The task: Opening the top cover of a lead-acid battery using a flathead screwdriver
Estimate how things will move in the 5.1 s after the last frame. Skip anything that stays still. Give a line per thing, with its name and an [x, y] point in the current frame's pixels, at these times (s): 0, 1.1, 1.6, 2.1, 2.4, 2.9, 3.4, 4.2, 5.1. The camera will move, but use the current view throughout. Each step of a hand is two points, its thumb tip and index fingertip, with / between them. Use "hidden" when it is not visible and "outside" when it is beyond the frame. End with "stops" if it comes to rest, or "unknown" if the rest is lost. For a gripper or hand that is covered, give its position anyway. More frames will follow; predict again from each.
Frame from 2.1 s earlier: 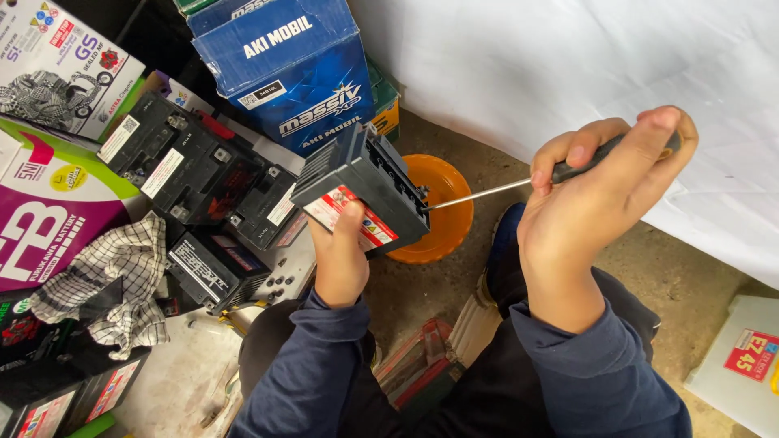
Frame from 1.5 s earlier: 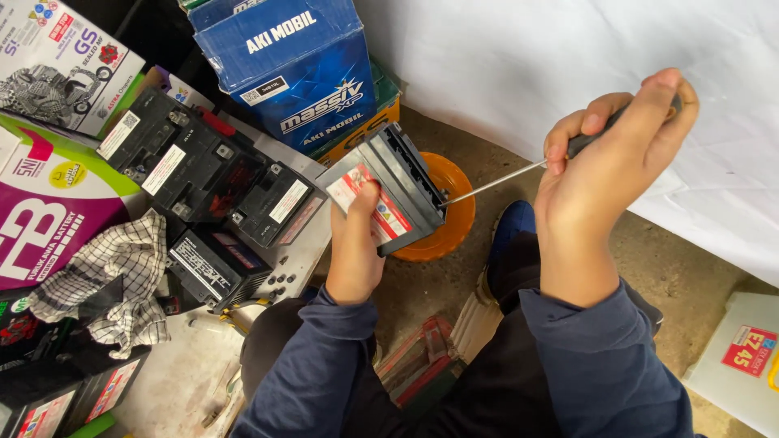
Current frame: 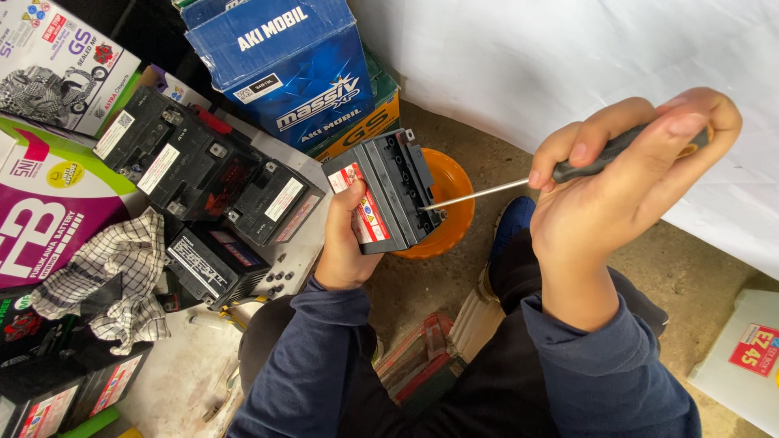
small black lead-acid battery with red label: [383, 191] [384, 190] [377, 191] [364, 184] [377, 185] [370, 177] [384, 187] [376, 189] [373, 192]
flathead screwdriver with grey and orange handle: [557, 174] [545, 153] [538, 154] [526, 158] [541, 145] [536, 158] [555, 146] [561, 156] [513, 188]
left hand: [352, 188]/[378, 181] [358, 186]/[384, 174] [351, 184]/[377, 175] [349, 186]/[353, 165] [351, 181]/[377, 172] [342, 168]/[366, 154] [342, 173]/[386, 162] [324, 176]/[371, 156] [337, 178]/[372, 173]
right hand: [688, 126]/[663, 99] [640, 90]/[629, 81] [633, 94]/[619, 85] [621, 109]/[611, 96] [641, 83]/[627, 70] [632, 108]/[621, 96] [662, 81]/[644, 70] [709, 121]/[675, 93] [595, 153]/[602, 143]

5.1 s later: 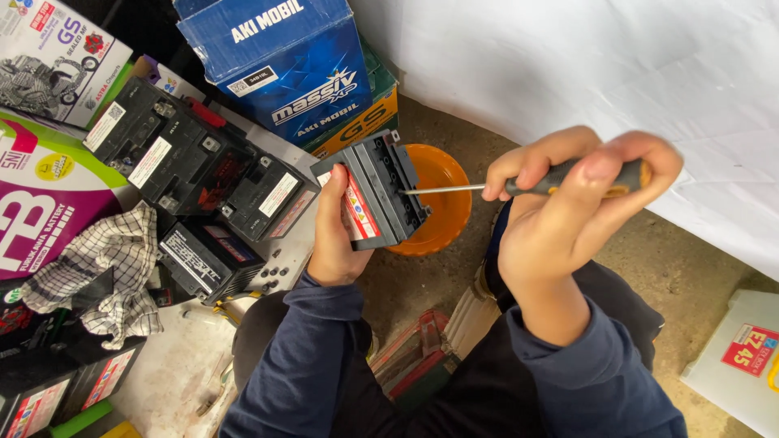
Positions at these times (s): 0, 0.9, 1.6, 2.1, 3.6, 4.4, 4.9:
small black lead-acid battery with red label: [371, 190] [379, 217] [380, 206] [381, 204] [391, 211] [400, 208] [392, 196]
flathead screwdriver with grey and orange handle: [514, 186] [500, 155] [505, 166] [504, 168] [504, 162] [518, 158] [526, 151]
left hand: [335, 174]/[371, 170] [321, 198]/[363, 185] [321, 181]/[363, 167] [328, 181]/[374, 170] [336, 175]/[376, 180] [359, 176]/[400, 178] [356, 173]/[385, 167]
right hand: [599, 152]/[606, 141] [566, 86]/[553, 88] [625, 74]/[584, 127] [633, 92]/[585, 135] [629, 63]/[588, 120] [647, 48]/[599, 108] [646, 72]/[598, 111]

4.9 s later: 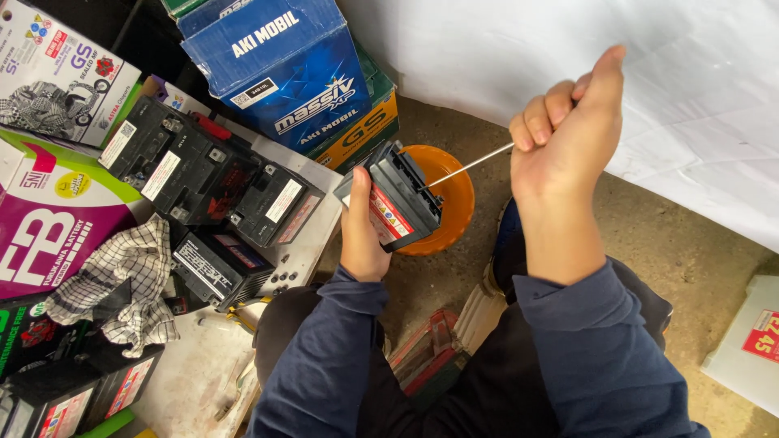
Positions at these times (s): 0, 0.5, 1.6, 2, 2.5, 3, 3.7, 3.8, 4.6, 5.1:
small black lead-acid battery with red label: [392, 197] [393, 191] [428, 198] [439, 201] [442, 202] [430, 202] [413, 195] [411, 189] [424, 181] [420, 182]
flathead screwdriver with grey and orange handle: [516, 144] [518, 148] [404, 141] [340, 168] [332, 188] [325, 185] stops
left hand: [356, 176]/[384, 169] [354, 160]/[385, 164] [453, 216]/[407, 177] [426, 213]/[395, 182] [410, 204]/[377, 174] [414, 192]/[374, 159] [441, 233]/[409, 162] [441, 233]/[407, 160] [390, 164]/[398, 138] [393, 166]/[395, 136]
right hand: [627, 60]/[585, 101] [651, 70]/[607, 111] [445, 107]/[455, 94] [348, 159]/[364, 155] [351, 205]/[355, 184] [341, 209]/[339, 172] [419, 226]/[404, 162] [421, 221]/[409, 159] [417, 220]/[442, 140] [404, 224]/[442, 152]

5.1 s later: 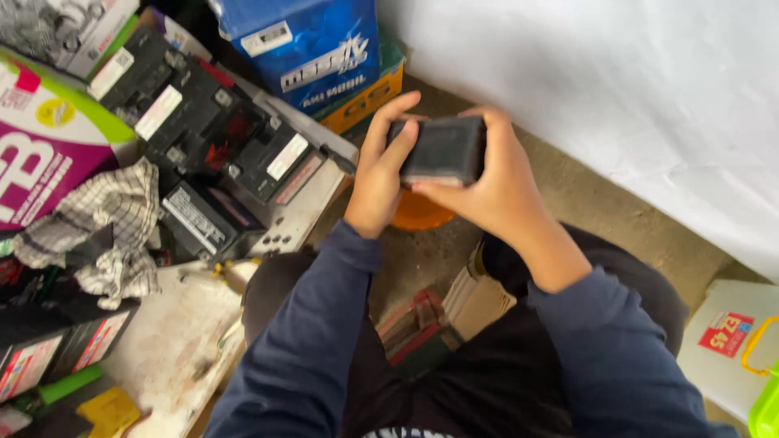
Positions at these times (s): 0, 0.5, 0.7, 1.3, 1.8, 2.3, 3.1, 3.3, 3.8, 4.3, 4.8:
small black lead-acid battery with red label: [438, 151] [445, 157] [440, 154] [444, 152] [441, 151] [443, 155] [420, 140] [418, 152] [428, 157] [424, 162] [414, 146]
left hand: [413, 132]/[417, 103] [421, 128]/[425, 103] [419, 127]/[423, 102] [422, 126]/[426, 104] [434, 154]/[434, 117] [442, 202]/[430, 126] [431, 178]/[383, 128] [427, 182]/[385, 140] [401, 148]/[402, 140] [435, 159]/[403, 98] [420, 145]/[390, 86]
right hand: [418, 191]/[466, 122] [425, 188]/[469, 123] [422, 188]/[465, 123] [423, 183]/[467, 120] [432, 187]/[452, 112] [432, 196]/[440, 113] [633, 38]/outside [521, 45]/[474, 63] [497, 66]/[426, 94] [493, 78]/[448, 78] [596, 81]/[577, 23]

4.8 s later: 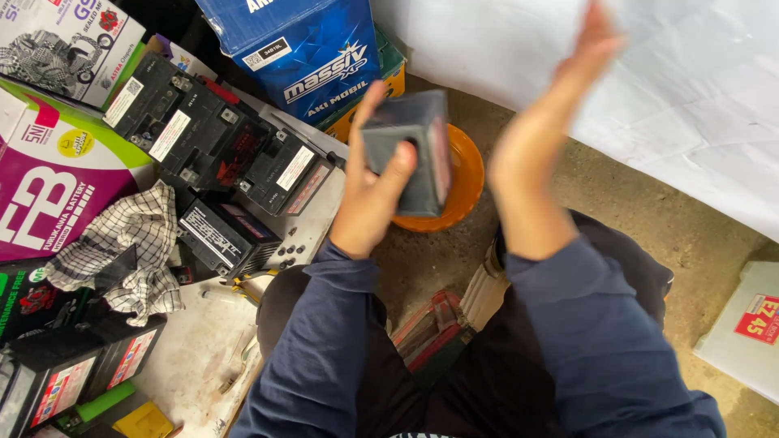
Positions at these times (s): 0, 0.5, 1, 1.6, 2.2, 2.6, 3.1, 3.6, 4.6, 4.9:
small black lead-acid battery with red label: [408, 152] [426, 168] [402, 155] [447, 147] [457, 140] [453, 142] [447, 149] [472, 136] [458, 144] [472, 140]
left hand: [413, 151]/[380, 93] [442, 163]/[408, 99] [396, 126]/[377, 111] [392, 123]/[407, 112] [280, 124]/[319, 61] [333, 109]/[347, 44] [327, 120]/[351, 42] [305, 120]/[323, 40] [322, 104]/[353, 36] [320, 100]/[371, 38]
right hand: [589, 72]/[569, 9] [509, 82]/[499, 40] [421, 213]/[432, 126] [431, 192]/[480, 128] [440, 183]/[487, 125] [436, 189]/[484, 130] [435, 196]/[483, 132] [454, 184]/[508, 123] [445, 194]/[493, 131] [459, 188]/[515, 123]

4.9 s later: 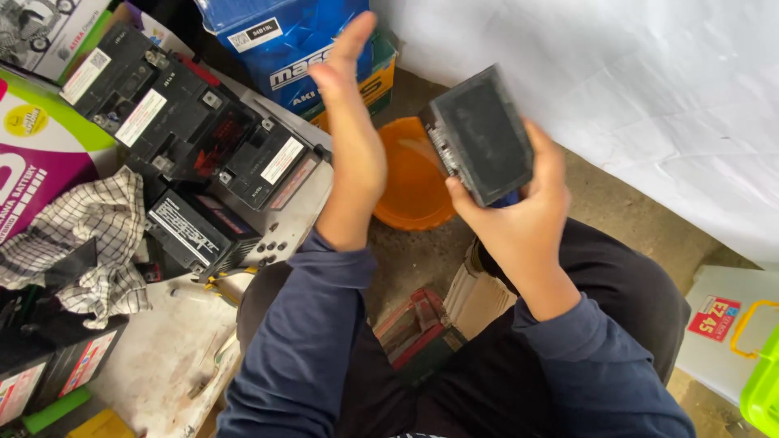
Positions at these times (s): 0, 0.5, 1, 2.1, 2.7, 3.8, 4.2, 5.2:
small black lead-acid battery with red label: [477, 136] [442, 149] [461, 133] [449, 153] [468, 141] [542, 137] [524, 131] [482, 145]
left hand: [322, 82]/[375, 20] [288, 87]/[355, 35] [290, 87]/[350, 42] [300, 88]/[352, 46] [276, 74]/[336, 36] [289, 56]/[357, 35] [299, 60]/[364, 34] [417, 97]/[452, 69]
right hand: [460, 185]/[524, 121] [430, 194]/[477, 137] [448, 178]/[499, 121] [439, 184]/[481, 142] [503, 151]/[481, 141] [605, 147]/[550, 122] [586, 147]/[533, 111] [533, 136]/[489, 126]

